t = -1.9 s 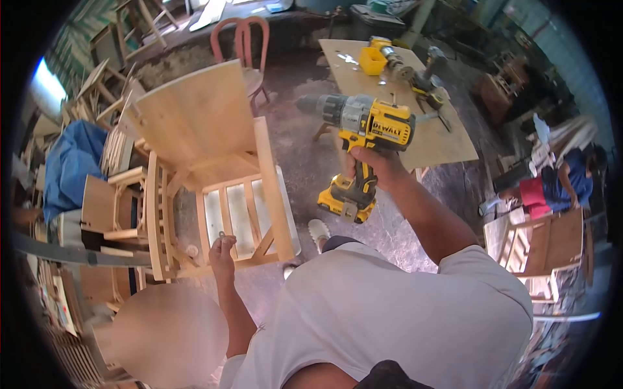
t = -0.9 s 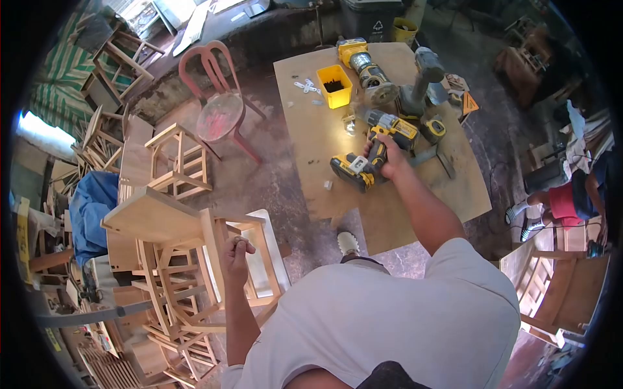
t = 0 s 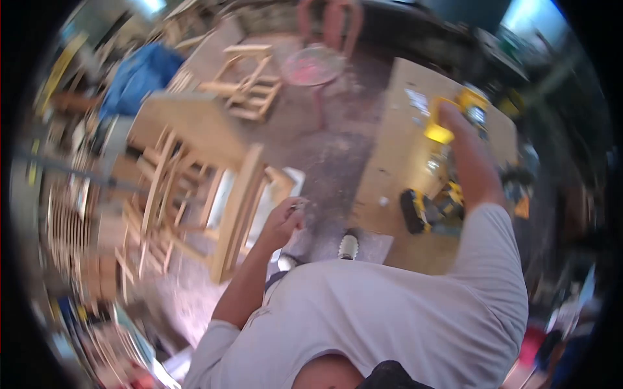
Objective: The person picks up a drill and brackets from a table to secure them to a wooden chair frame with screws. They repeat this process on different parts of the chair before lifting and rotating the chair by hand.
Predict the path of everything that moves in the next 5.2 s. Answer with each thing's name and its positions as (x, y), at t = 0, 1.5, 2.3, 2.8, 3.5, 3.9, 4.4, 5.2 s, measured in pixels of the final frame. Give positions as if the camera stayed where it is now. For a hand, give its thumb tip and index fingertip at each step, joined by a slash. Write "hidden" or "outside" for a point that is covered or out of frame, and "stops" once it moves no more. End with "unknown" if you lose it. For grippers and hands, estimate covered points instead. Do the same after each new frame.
gray Lotus impact driver: hidden (517, 171) (454, 216) (302, 240) (236, 265) (257, 262) (263, 260) (190, 172)
small flat metal bracket: (298, 204) (355, 187) (294, 168) (171, 215) (124, 237) (103, 253) (129, 233) (180, 166)
small black screw: hidden hidden hidden (161, 208) (151, 203) (162, 185) (139, 212) (168, 168)
left hand: (301, 213)/(305, 203) (357, 190)/(363, 193) (279, 164)/(297, 156) (159, 215)/(165, 205) (122, 241)/(127, 235) (103, 263)/(106, 248) (131, 245)/(133, 232) (179, 167)/(184, 164)
right hand: (437, 118)/(438, 116) (521, 168)/(533, 171) (453, 197)/(459, 190) (280, 234)/(260, 231) (198, 272)/(199, 263) (218, 276)/(218, 251) (226, 271)/(219, 252) (165, 178)/(171, 178)

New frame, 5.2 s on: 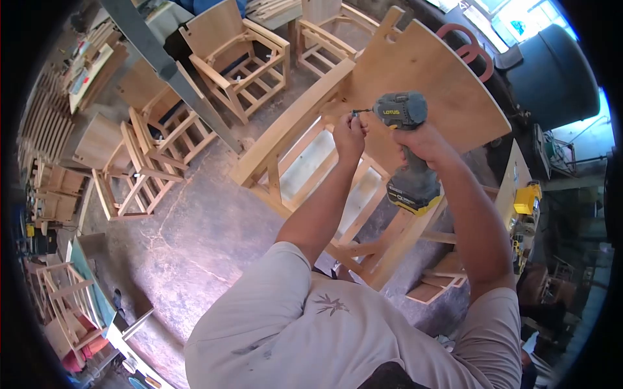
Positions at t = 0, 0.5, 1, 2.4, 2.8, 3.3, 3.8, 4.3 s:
gray Lotus impact driver: (409, 146) (392, 135) (392, 130) (387, 103) (385, 101) (389, 103) (430, 138) (471, 245)
small black screw: (355, 111) (349, 105) (347, 105) (343, 102) (343, 102) (344, 105) hidden hidden
left hand: (355, 116)/(360, 116) (351, 113)/(358, 117) (352, 113)/(356, 117) (348, 113)/(353, 117) (348, 113)/(353, 118) (349, 113)/(353, 117) (340, 125)/(344, 103) (333, 127)/(341, 102)
right hand: (391, 136)/(395, 141) (379, 127)/(381, 128) (379, 123)/(382, 124) (371, 102)/(375, 105) (371, 101)/(376, 105) (374, 106)/(377, 107) (420, 139)/(419, 136) (463, 245)/(467, 234)

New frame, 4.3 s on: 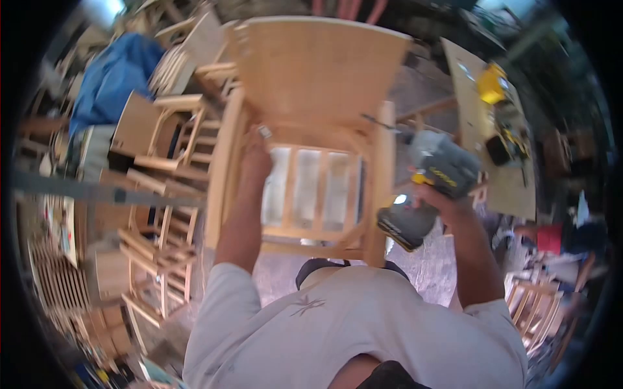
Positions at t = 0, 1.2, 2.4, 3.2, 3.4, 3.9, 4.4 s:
gray Lotus impact driver: (430, 185) (532, 192) (537, 147) (526, 130) (521, 126) (515, 124) (515, 129)
left hand: (262, 151)/(253, 127) (498, 87)/(497, 85) (486, 88)/(484, 89) (502, 74)/(502, 73) (503, 74)/(504, 73) (493, 64)/(496, 65) (499, 72)/(499, 71)
right hand: (420, 192)/(420, 176) (525, 195)/(528, 189) (530, 145)/(531, 136) (519, 127)/(519, 124) (514, 124)/(515, 121) (506, 124)/(507, 118) (505, 126)/(507, 118)

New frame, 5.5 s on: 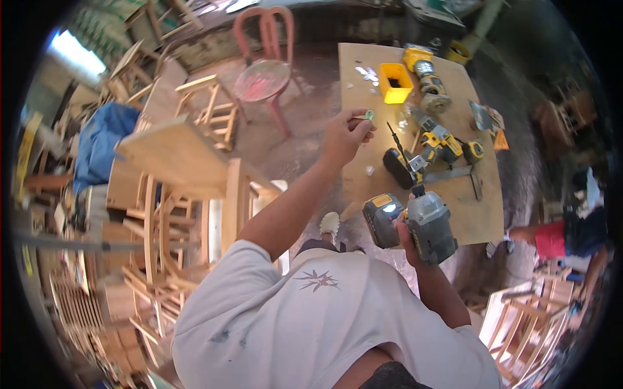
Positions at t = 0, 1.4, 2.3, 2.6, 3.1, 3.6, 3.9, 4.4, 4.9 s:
gray Lotus impact driver: (419, 227) (228, 329) (200, 315) (195, 311) (184, 307) (184, 303) (181, 300) (171, 280) (198, 241)
small flat metal bracket: (368, 116) (182, 280) (184, 261) (185, 255) (175, 254) (176, 246) (176, 244) (192, 232) (221, 206)
small black screw: (389, 126) (181, 283) (180, 262) (179, 257) (169, 252) (170, 249) (169, 246) (176, 234) (205, 205)
left hand: (371, 123)/(370, 118) (182, 287)/(184, 282) (179, 256)/(185, 258) (181, 247)/(188, 250) (172, 246)/(176, 250) (172, 247)/(179, 247) (173, 245)/(178, 245) (190, 234)/(195, 233) (220, 207)/(224, 206)
right hand: (395, 225)/(399, 213) (223, 334)/(220, 325) (196, 322)/(197, 312) (189, 317)/(195, 309) (180, 313)/(183, 303) (180, 306)/(182, 297) (178, 304)/(180, 294) (169, 277)/(171, 266) (192, 230)/(199, 232)

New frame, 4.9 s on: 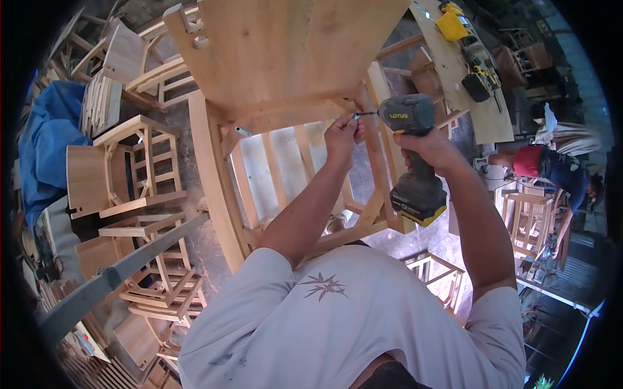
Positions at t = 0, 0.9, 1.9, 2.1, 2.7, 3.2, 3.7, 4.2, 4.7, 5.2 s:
gray Lotus impact driver: (413, 151) (391, 138) (391, 133) (391, 133) (391, 131) (388, 129) (413, 143) (495, 205) (512, 208) (522, 164)
small flat metal bracket: (355, 118) (346, 110) (343, 110) (343, 109) (344, 110) (345, 108) hidden hidden hidden hidden
small black screw: (358, 114) (345, 105) (344, 106) (343, 106) (344, 106) hidden hidden hidden hidden hidden
left hand: (354, 119)/(357, 117) (345, 114)/(347, 112) (344, 110)/(346, 111) (345, 111)/(347, 113) (343, 113)/(346, 115) (344, 110)/(346, 112) (343, 106)/(348, 114) (344, 108)/(339, 112) (459, 83)/(451, 78) (464, 35)/(458, 32)
right hand: (395, 140)/(400, 141) (377, 123)/(382, 129) (369, 118)/(372, 120) (369, 121)/(372, 121) (373, 120)/(376, 124) (366, 114)/(371, 116) (397, 123)/(399, 126) (490, 207)/(487, 197) (508, 212)/(509, 201) (514, 163)/(519, 152)

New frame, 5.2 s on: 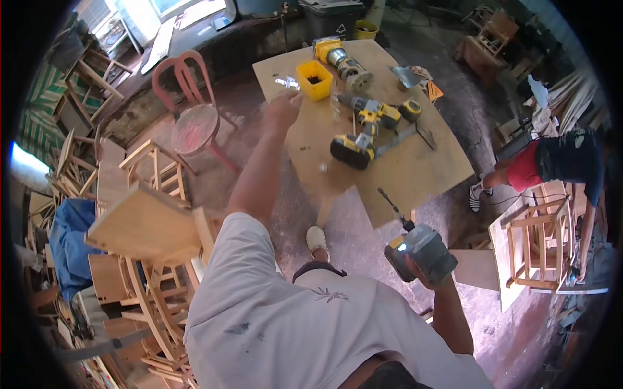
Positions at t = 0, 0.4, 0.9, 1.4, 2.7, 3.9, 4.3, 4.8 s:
gray Lotus impact driver: (421, 255) (405, 186) (406, 166) (393, 150) (382, 155) (392, 169) (397, 209) (353, 273)
small flat metal bracket: hidden hidden hidden hidden (276, 64) (290, 82) (289, 158) (242, 283)
small black screw: hidden hidden hidden (318, 70) (318, 81) (327, 93) (293, 156) (236, 289)
left hand: (300, 96)/(297, 95) (316, 76)/(316, 77) (315, 79)/(314, 80) (313, 67)/(311, 68) (307, 77)/(314, 68) (290, 85)/(291, 87) (300, 169)/(299, 164) (256, 305)/(250, 301)
right hand: (403, 259)/(407, 239) (381, 188)/(375, 173) (388, 171)/(386, 158) (380, 159)/(377, 143) (367, 165)/(358, 150) (366, 181)/(363, 164) (378, 230)/(371, 216) (346, 296)/(333, 285)

